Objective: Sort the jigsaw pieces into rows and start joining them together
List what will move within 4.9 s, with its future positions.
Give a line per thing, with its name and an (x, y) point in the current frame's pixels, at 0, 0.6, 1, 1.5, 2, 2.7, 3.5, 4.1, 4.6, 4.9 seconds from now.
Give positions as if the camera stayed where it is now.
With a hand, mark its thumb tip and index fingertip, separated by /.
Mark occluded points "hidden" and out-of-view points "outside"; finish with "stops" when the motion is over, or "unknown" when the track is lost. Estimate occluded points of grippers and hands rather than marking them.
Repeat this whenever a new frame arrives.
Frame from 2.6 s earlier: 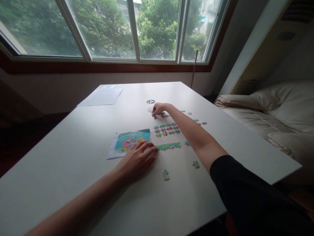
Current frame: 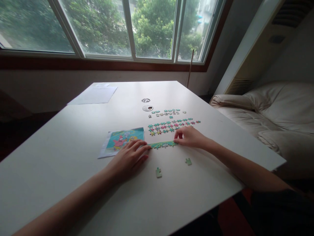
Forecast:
teal edge jigsaw piece: (174, 109) (174, 109) (174, 109) (174, 109) (174, 109) (174, 109) (174, 109) (180, 129) (183, 134) (182, 137)
right hand: (176, 141)/(176, 141) (177, 143)/(176, 142) (181, 142)/(179, 140) (185, 144)/(183, 140) (184, 145)/(183, 140) (178, 112)/(178, 111) (173, 111)/(173, 108) (184, 132)/(182, 130) (185, 135)/(180, 129) (183, 138)/(179, 136)

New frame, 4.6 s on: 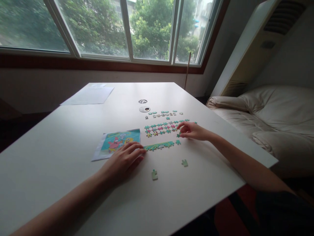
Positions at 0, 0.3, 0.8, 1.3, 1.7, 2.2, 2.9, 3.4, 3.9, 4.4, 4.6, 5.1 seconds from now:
pale green corner jigsaw piece: (184, 163) (184, 163) (184, 163) (184, 163) (184, 163) (184, 163) (184, 163) (184, 163) (184, 163) (184, 163) (184, 161) (188, 158)
teal edge jigsaw piece: (178, 135) (177, 139) (174, 142) (174, 142) (174, 142) (174, 141) hidden hidden hidden hidden hidden hidden
left hand: (141, 157)/(148, 153) (141, 157)/(148, 153) (141, 157)/(147, 153) (141, 157)/(148, 153) (141, 157)/(147, 153) (141, 157)/(148, 151) (142, 157)/(147, 151) (141, 158)/(147, 151) (143, 159)/(149, 149) (146, 177)/(155, 166) (147, 189)/(158, 177) (143, 187)/(155, 174)
right hand: (181, 136)/(177, 130) (179, 140)/(176, 137) (176, 142)/(174, 141) (177, 145)/(176, 142) (179, 142)/(177, 140) (181, 140)/(178, 139) (181, 141)/(179, 139) (181, 141)/(179, 138) (182, 140)/(180, 137) (188, 165)/(184, 156) (188, 166)/(185, 159) (191, 162)/(191, 154)

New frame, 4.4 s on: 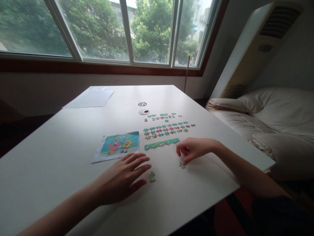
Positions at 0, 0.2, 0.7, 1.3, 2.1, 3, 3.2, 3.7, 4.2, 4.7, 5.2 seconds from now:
pale green corner jigsaw piece: (152, 177) (153, 177) (151, 173) (151, 173) (150, 172) stops
pale green corner jigsaw piece: (182, 165) (182, 164) (186, 160) (185, 159) (184, 158) (182, 156) stops
left hand: (144, 179)/(153, 169) (145, 191)/(156, 179) (141, 189)/(153, 176) (145, 196)/(155, 181) (147, 197)/(154, 186) stops
right hand: (186, 167)/(182, 158) (186, 168)/(183, 161) (189, 164)/(189, 156) (190, 163)/(189, 156) (188, 162)/(187, 155) (186, 160)/(185, 155) (186, 160)/(185, 155) (186, 155)/(185, 153) (189, 133)/(190, 133) (181, 116)/(182, 117) (174, 115)/(175, 114)

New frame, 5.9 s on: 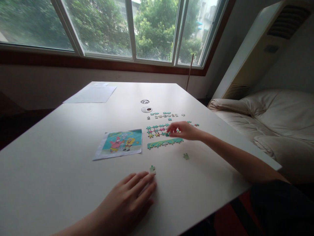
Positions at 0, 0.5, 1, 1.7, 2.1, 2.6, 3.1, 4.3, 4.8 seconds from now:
teal jigsaw piece: (168, 134) (180, 145) (185, 147) (177, 162) (176, 160) stops
right hand: (171, 137)/(169, 134) (181, 143)/(178, 144) (188, 146)/(184, 145) (178, 159)/(173, 161) (176, 159)/(175, 159) (173, 159)/(178, 157) (178, 165)/(180, 158) (157, 114)/(157, 112) (156, 117)/(156, 114)

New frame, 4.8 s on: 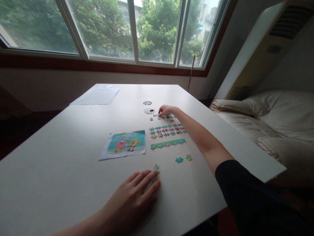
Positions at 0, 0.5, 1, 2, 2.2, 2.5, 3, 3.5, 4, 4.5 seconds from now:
teal jigsaw piece: (159, 115) (159, 115) (158, 115) (192, 143) (192, 145) (189, 150) (189, 153) stops
left hand: (151, 194)/(161, 186) (151, 194)/(161, 186) (151, 194)/(161, 185) (207, 190)/(200, 168) (206, 190)/(201, 169) stops
right hand: (159, 118)/(159, 115) (159, 118)/(159, 115) (159, 117)/(158, 113) (193, 143)/(189, 140) (192, 144)/(190, 143) (189, 147)/(186, 147) (187, 149)/(184, 149) (188, 150)/(185, 150) (189, 150)/(189, 150) (189, 151)/(189, 150)

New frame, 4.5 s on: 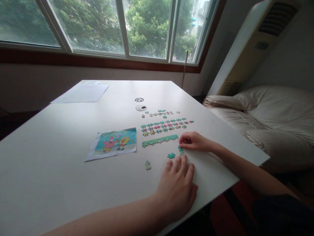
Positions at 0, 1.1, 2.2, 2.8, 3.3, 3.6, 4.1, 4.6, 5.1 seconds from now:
teal jigsaw piece: (147, 112) (147, 112) (147, 112) (147, 112) (147, 113) (147, 113) (147, 113) (165, 138) (171, 152)
left hand: (197, 185)/(193, 166) (196, 186)/(193, 167) (193, 191)/(190, 168) (182, 191)/(180, 166) (177, 189)/(178, 168) (177, 188)/(178, 168) (176, 188)/(178, 169) (177, 188)/(178, 168) (179, 187)/(178, 168)
right hand: (181, 147)/(181, 146) (183, 138)/(183, 139) (147, 115)/(148, 113) (148, 114)/(147, 111) (147, 117)/(147, 115) (147, 116)/(146, 113) (148, 117)/(149, 114) (166, 140)/(163, 137) (171, 144)/(170, 142)

